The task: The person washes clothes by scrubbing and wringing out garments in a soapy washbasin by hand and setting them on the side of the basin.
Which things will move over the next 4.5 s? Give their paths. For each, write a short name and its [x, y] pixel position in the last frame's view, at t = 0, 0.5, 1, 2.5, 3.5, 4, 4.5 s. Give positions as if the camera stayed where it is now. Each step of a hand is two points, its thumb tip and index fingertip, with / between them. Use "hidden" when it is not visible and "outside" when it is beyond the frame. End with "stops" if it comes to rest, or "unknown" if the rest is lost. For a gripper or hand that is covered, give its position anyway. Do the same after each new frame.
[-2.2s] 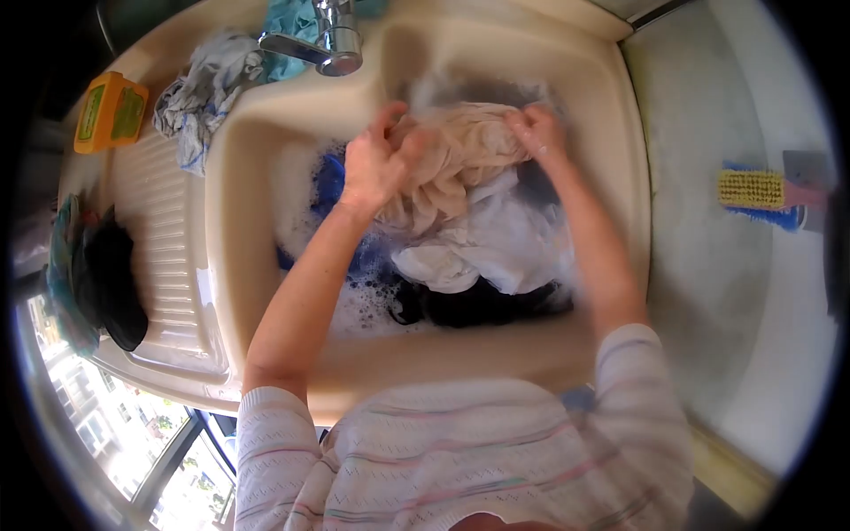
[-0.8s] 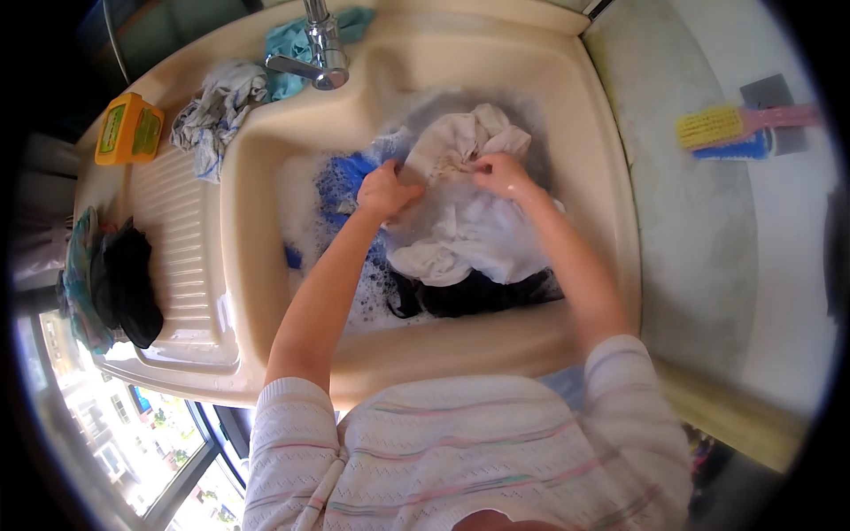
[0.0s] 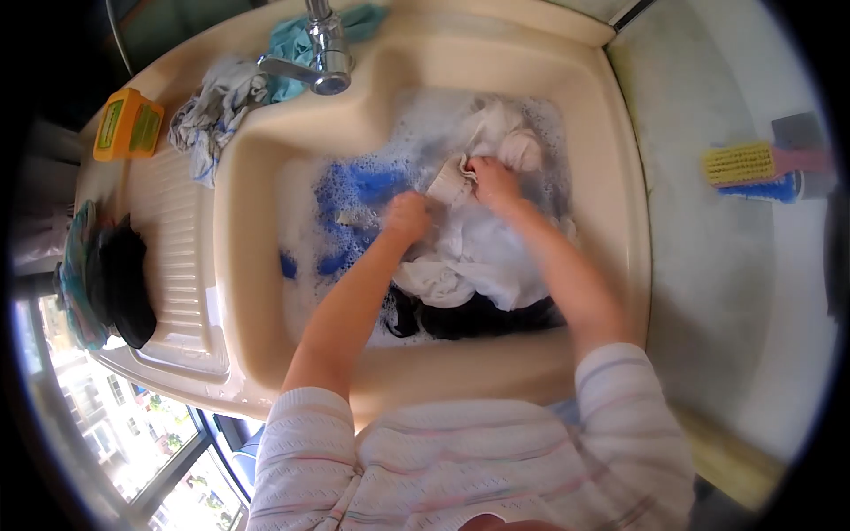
pale beige garment with R logo: [471, 153] [475, 166] hidden [474, 117] outside [443, 168] [438, 178]
left hand: [427, 216]/[418, 207] [412, 109]/[405, 111] unknown
right hand: [474, 179]/[470, 165] [577, 99]/[574, 93] unknown

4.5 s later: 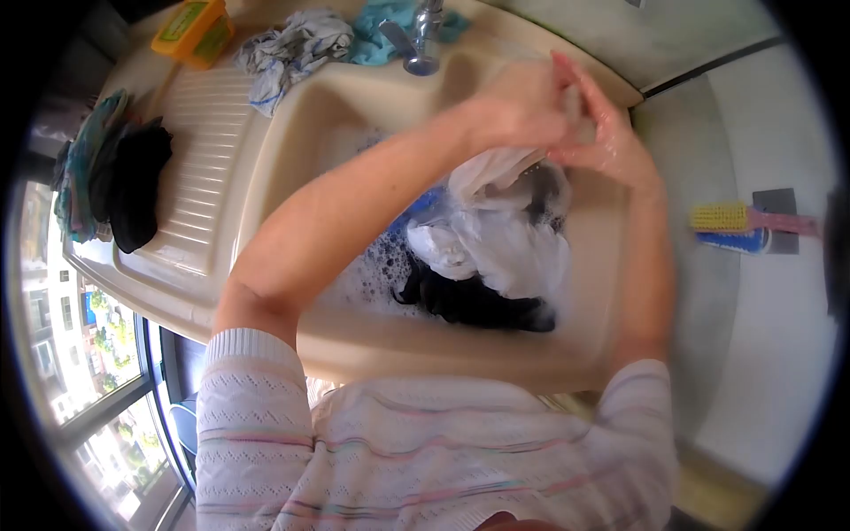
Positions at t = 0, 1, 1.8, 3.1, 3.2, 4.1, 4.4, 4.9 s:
pale beige garment with R logo: [505, 162] [523, 118] [459, 186] [471, 185] [474, 189] [511, 208] [522, 200] [525, 188]
left hand: [560, 133]/[556, 102] [432, 170]/[442, 187] [429, 168]/[464, 160] [484, 211]/[476, 172] [479, 197]/[477, 170] [437, 156]/[458, 156] [432, 162]/[445, 168] [392, 135]/[397, 131]
right hand: [550, 143]/[560, 63] [595, 107]/[584, 29] [501, 152]/[487, 129] [482, 131]/[473, 129] [503, 135]/[491, 129] [614, 176]/[614, 155] [639, 181]/[641, 159] [676, 192]/[681, 175]

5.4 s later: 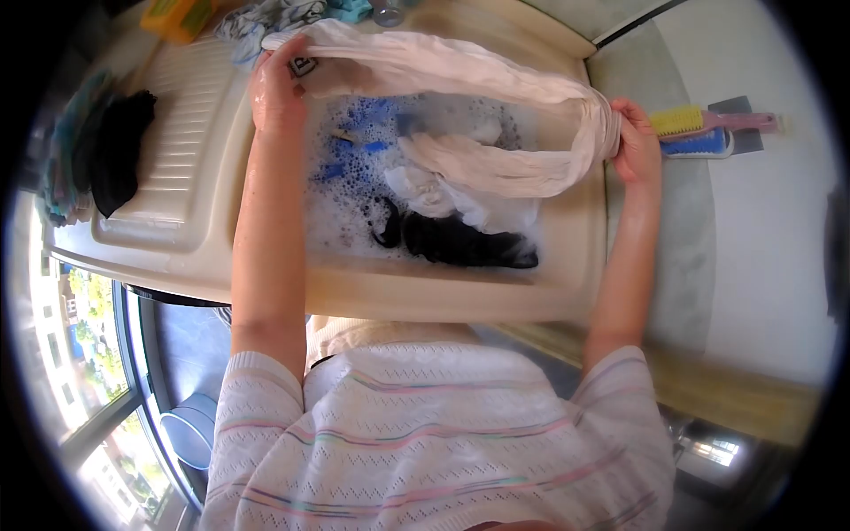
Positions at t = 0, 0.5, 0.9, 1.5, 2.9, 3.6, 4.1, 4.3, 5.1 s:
pale beige garment with R logo: [498, 77] [451, 90] [415, 133] [431, 129] [384, 133] stops
left hand: [298, 37]/[295, 40] [292, 44]/[288, 60] [363, 129]/[362, 127] [392, 139]/[394, 136] [393, 115]/[399, 121] [364, 133]/[371, 144] [352, 137]/[362, 143] [308, 140]/[317, 141] [175, 227]/[176, 221]
right hand: [616, 112]/[615, 103] [576, 105]/[571, 100] [436, 145]/[435, 142] [413, 141]/[412, 136] [413, 147]/[407, 143] [401, 166]/[395, 163] [401, 169]/[395, 168] stops

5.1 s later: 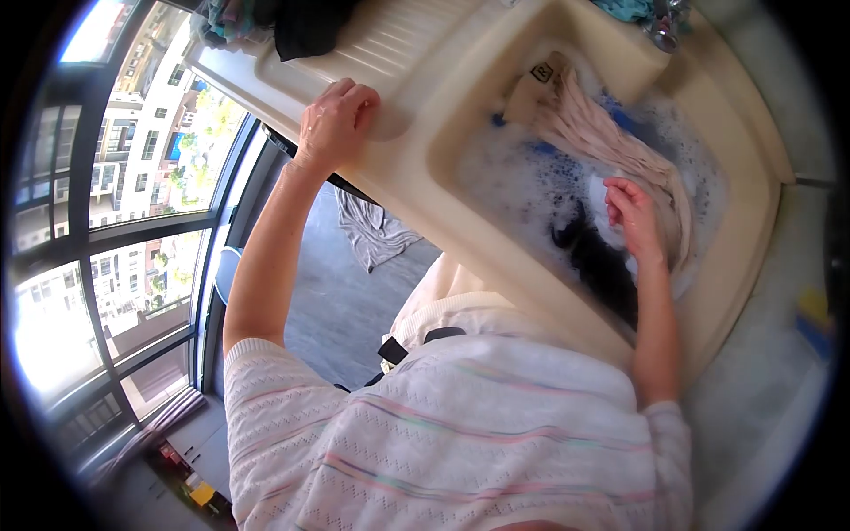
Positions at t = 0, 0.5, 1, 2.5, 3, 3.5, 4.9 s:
left hand: [369, 108]/[372, 102] [370, 146]/[373, 138] [364, 132]/[363, 126] [354, 187]/[354, 167] [360, 156]/[368, 136] [343, 153]/[362, 134] [355, 145]/[357, 139]
right hand: [611, 189]/[605, 184] [611, 189]/[605, 185] [608, 190]/[602, 186] [589, 185]/[584, 181] [587, 198]/[583, 196] [584, 196]/[579, 195] unknown

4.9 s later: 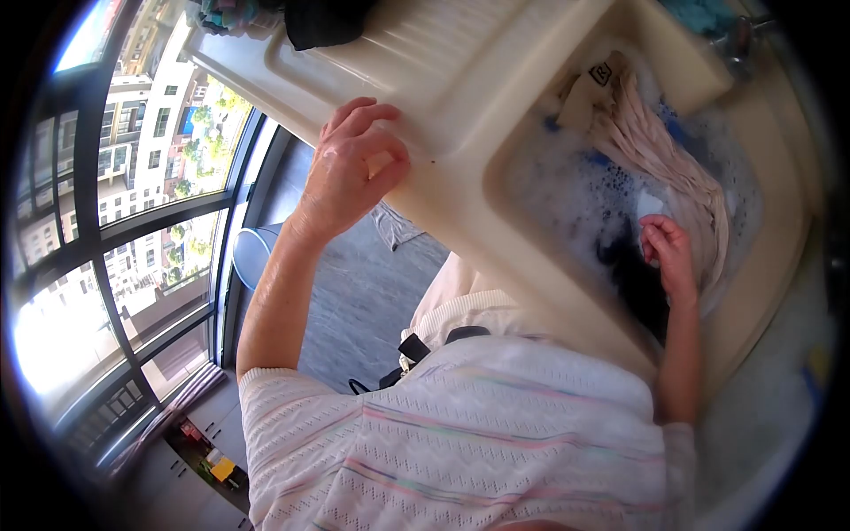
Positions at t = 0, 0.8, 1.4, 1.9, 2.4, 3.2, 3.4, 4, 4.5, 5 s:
pale beige garment with R logo: [653, 149] [653, 149] [653, 149] [683, 192] [678, 168] [667, 174] [676, 171] [659, 187] [658, 166] [667, 174]
left hand: [395, 162]/[397, 156] [397, 179]/[418, 159] [452, 135]/[473, 110] [680, 167]/[684, 154] [710, 88]/[705, 88] [703, 154]/[699, 138] [710, 126]/[708, 138] [670, 136]/[678, 142] [694, 134]/[692, 139] [719, 130]/[715, 125]

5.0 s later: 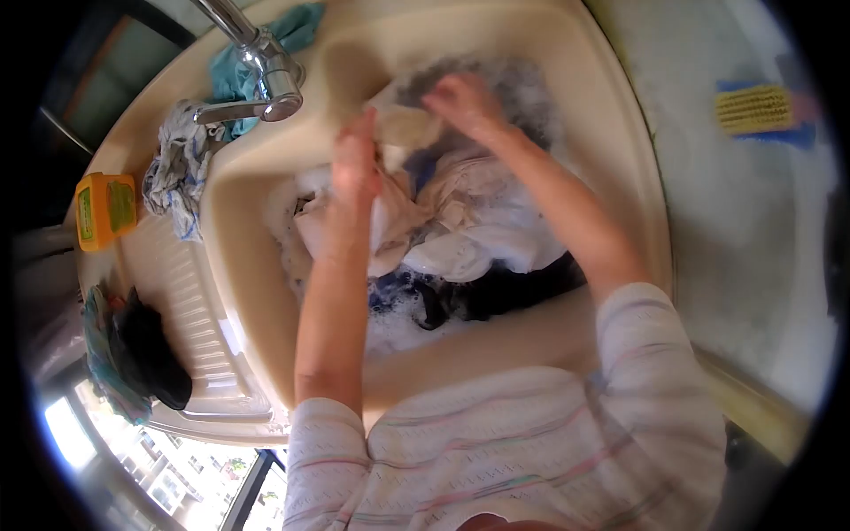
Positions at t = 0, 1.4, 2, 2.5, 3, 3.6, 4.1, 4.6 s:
pale beige garment with R logo: [412, 192] [418, 199] [401, 186] [404, 182] [407, 197] [426, 165] [422, 185] [428, 183]
left hand: [378, 123]/[381, 114] [391, 152]/[407, 149] [344, 245]/[337, 198] [382, 211]/[384, 184] [398, 228]/[398, 189] [381, 179]/[381, 165] [366, 162]/[384, 159] [392, 168]/[390, 167]
right hand: [430, 100]/[446, 97] [415, 135]/[422, 129] [450, 152]/[442, 122] [412, 191]/[387, 147] [417, 220]/[382, 170] [432, 140]/[420, 127] [385, 135]/[404, 140] [411, 189]/[414, 142]

